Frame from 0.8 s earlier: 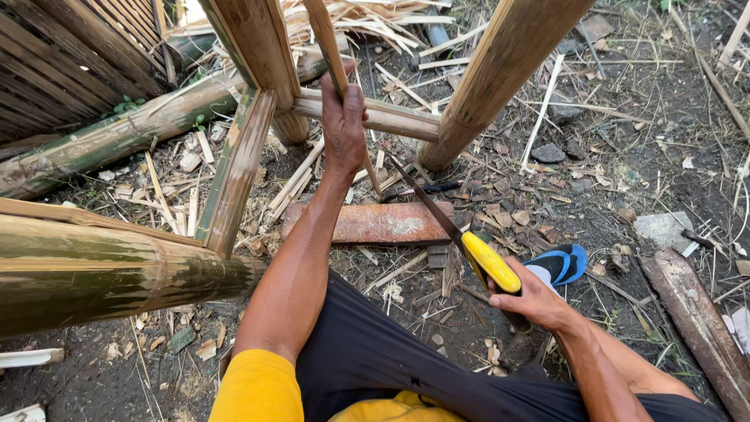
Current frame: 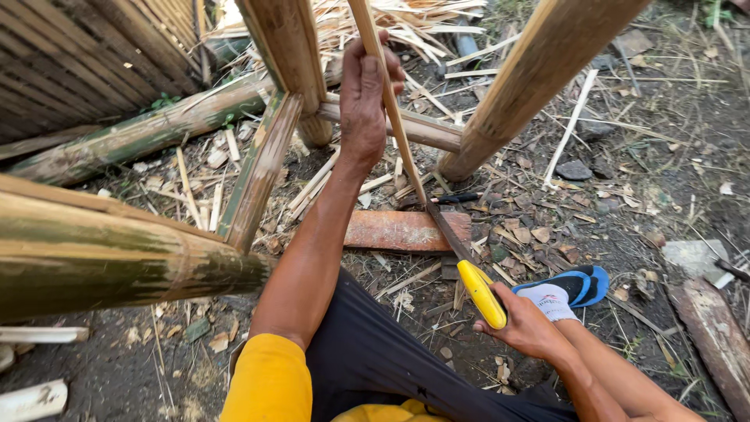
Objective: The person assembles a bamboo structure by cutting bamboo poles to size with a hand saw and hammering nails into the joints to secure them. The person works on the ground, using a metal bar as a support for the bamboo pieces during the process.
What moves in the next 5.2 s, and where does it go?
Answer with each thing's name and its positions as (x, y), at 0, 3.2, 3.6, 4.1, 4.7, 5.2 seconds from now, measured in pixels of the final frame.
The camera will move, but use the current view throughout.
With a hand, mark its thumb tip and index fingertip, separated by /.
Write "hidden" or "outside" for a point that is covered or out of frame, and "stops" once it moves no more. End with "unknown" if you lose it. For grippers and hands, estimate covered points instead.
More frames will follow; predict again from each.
hand saw with yellow handle: (458, 250) (661, 276) (508, 201) (462, 172) (490, 201) (481, 189)
thin green and tan bamboo strip: (384, 82) hidden (366, 150) (364, 159) (359, 170) (362, 169)
right hand: (474, 327)/(483, 294) (546, 299)/(559, 293) (534, 301)/(547, 293) (492, 232)/(499, 227) (538, 271)/(541, 257) (519, 251)/(518, 239)

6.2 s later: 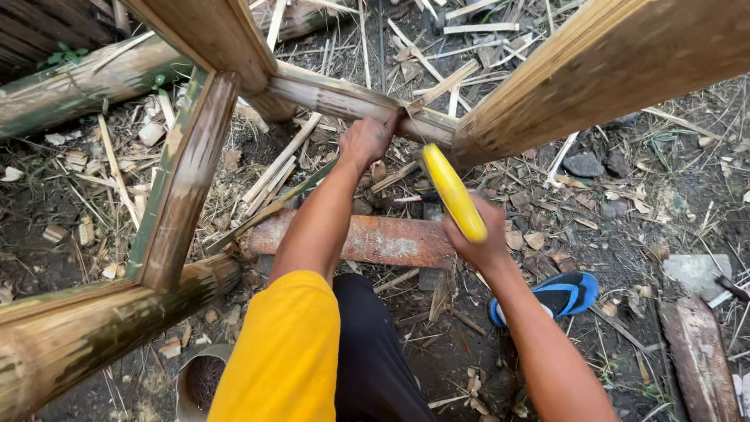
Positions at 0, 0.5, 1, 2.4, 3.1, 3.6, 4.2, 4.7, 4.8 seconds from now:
hand saw with yellow handle: (424, 141) (419, 121) (449, 178) (433, 173) (470, 231) (420, 163) (405, 113) (488, 189) (482, 197)
thin green and tan bamboo strip: (332, 165) (334, 165) (333, 173) (301, 180) (311, 180) (309, 185) (293, 190) (314, 96) (244, 83)
left hand: (400, 106)/(380, 131) (403, 107)/(383, 135) (401, 107)/(383, 139) (388, 111)/(384, 129) (385, 108)/(371, 144) (386, 107)/(376, 141) (388, 109)/(381, 131) outside (196, 61)/(200, 37)
right hand: (452, 217)/(455, 208) (446, 198)/(450, 193) (480, 261)/(484, 253) (456, 237)/(459, 228) (508, 319)/(508, 309) (451, 236)/(453, 227) (448, 193)/(452, 189) (518, 315)/(525, 302) (512, 320)/(520, 307)

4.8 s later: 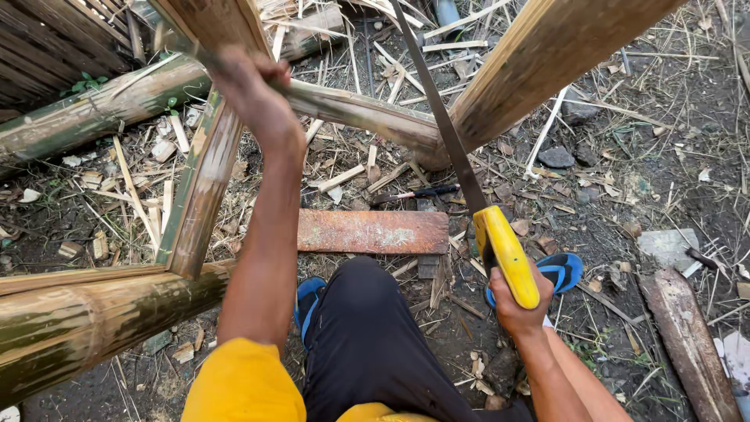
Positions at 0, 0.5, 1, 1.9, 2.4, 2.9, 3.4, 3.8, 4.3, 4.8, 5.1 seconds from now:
hand saw with yellow handle: (462, 168) (461, 173) (454, 206) (468, 197) (446, 164) (418, 110) (632, 292) (494, 173) (483, 189) stops
thin green and tan bamboo strip: (264, 82) (332, 168) (336, 189) (329, 184) (326, 183) (325, 184) (327, 217) (333, 233) (323, 223) stops
claw hammer with red and black handle: (414, 193) (414, 193) (414, 193) (414, 193) (414, 193) (414, 193) (414, 193) (414, 193) (416, 191) (359, 145) (342, 209)
left hand: (230, 63)/(229, 48) (239, 234)/(254, 222) (369, 168)/(368, 171) (402, 112)/(388, 139) (404, 111)/(389, 140) (393, 109)/(389, 132) (367, 211)/(381, 200) (373, 236)/(386, 221) (337, 260)/(344, 243) (211, 353)/(210, 347) (227, 351)/(216, 353)
right hand: (498, 269)/(504, 257) (491, 264)/(496, 255) (470, 264)/(474, 255) (506, 275)/(507, 260) (476, 237)/(478, 230) (457, 186)/(460, 174) (545, 268)/(560, 257) (473, 224)/(485, 212) (438, 195)/(435, 189) (370, 152)/(377, 148) (351, 208)/(359, 209)

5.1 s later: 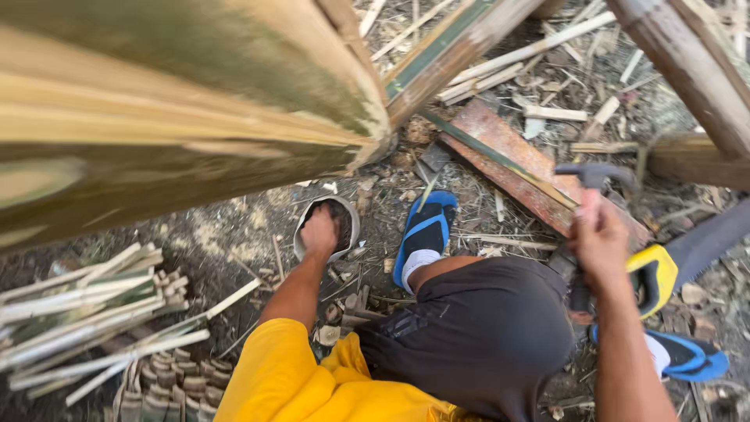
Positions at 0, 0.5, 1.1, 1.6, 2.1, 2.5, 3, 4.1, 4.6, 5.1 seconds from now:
thin green and tan bamboo strip: (516, 170) (516, 170) (516, 170) (507, 200) (507, 201) (516, 203) (515, 201) (523, 209) (534, 209) (549, 217)
claw hammer with red and black handle: (589, 211) (676, 302) (650, 331) (672, 347) (656, 333) (650, 327) (665, 344) (641, 308) (624, 240) (649, 262)
left hand: (337, 219)/(327, 213) (341, 224)/(328, 223) (452, 225)/(450, 219) (610, 263)/(614, 263) (608, 267)/(613, 266) (615, 272)/(620, 269) (610, 271)/(616, 267) (611, 256)/(624, 253) (330, 231)/(327, 226) (333, 229)/(318, 235)
right hand: (579, 208)/(582, 215) (625, 312)/(625, 304) (607, 338)/(600, 336) (635, 360)/(618, 348) (622, 344)/(624, 341) (615, 340)/(620, 343) (621, 345)/(624, 346) (597, 312)/(614, 312) (594, 261)/(604, 251) (614, 274)/(638, 260)

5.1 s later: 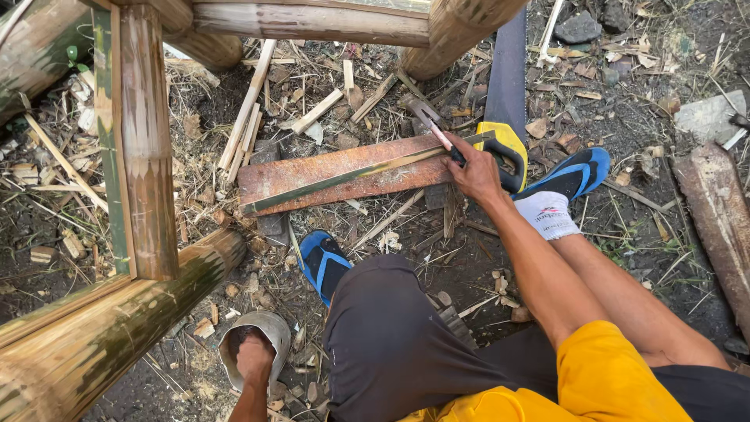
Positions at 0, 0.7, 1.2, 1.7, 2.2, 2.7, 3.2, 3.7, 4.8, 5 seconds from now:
claw hammer with red and black handle: (443, 138) (482, 186) (475, 186) (472, 189) (479, 188) (463, 182) (490, 178) (478, 184) (465, 176) (489, 190)
left hand: (259, 328)/(257, 342) (311, 250)/(308, 241) (422, 156)/(426, 149) (422, 160)/(425, 148) (421, 159)/(426, 148) (420, 160)/(426, 147) (418, 159)/(426, 147) (418, 153)/(423, 145) (427, 156)/(428, 150) (426, 155)/(427, 150)
right hand: (445, 161)/(448, 134) (477, 209)/(483, 200) (477, 209)/(478, 202) (471, 208)/(476, 203) (477, 210)/(479, 210) (469, 204)/(476, 202) (487, 202)/(491, 204) (478, 206)/(484, 209) (470, 200)/(478, 200) (478, 205)/(484, 199)

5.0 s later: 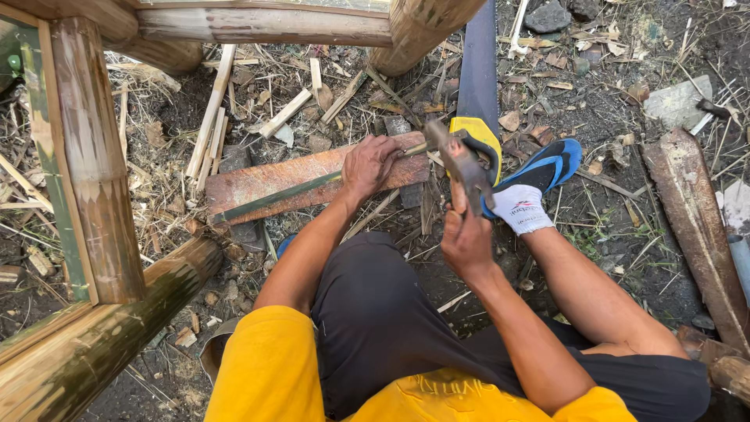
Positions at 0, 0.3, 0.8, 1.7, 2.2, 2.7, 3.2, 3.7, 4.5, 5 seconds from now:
thin green and tan bamboo strip: (340, 175) (339, 175) (335, 177) (406, 152) (406, 152) (400, 154) (396, 151) (399, 150) (402, 153) (402, 156)
claw hammer with red and black handle: (458, 188) (456, 184) (467, 184) (426, 187) (426, 184) (423, 188) (438, 180) (448, 179) (450, 178) (446, 183)
left hand: (397, 152)/(397, 148) (395, 153)/(396, 148) (337, 192)/(331, 165) (241, 342)/(236, 334) (241, 351)/(236, 345) (379, 162)/(384, 158) (386, 152)/(387, 143) (385, 158)/(388, 135) (388, 158)/(394, 135) (395, 151)/(399, 147)
right hand: (448, 204)/(454, 197) (446, 205)/(450, 197) (465, 208)/(467, 210) (428, 208)/(440, 208) (429, 207)/(440, 208) (425, 207)/(434, 207) (443, 203)/(451, 203) (443, 200)/(449, 193) (443, 200)/(451, 197) (448, 207)/(458, 209)

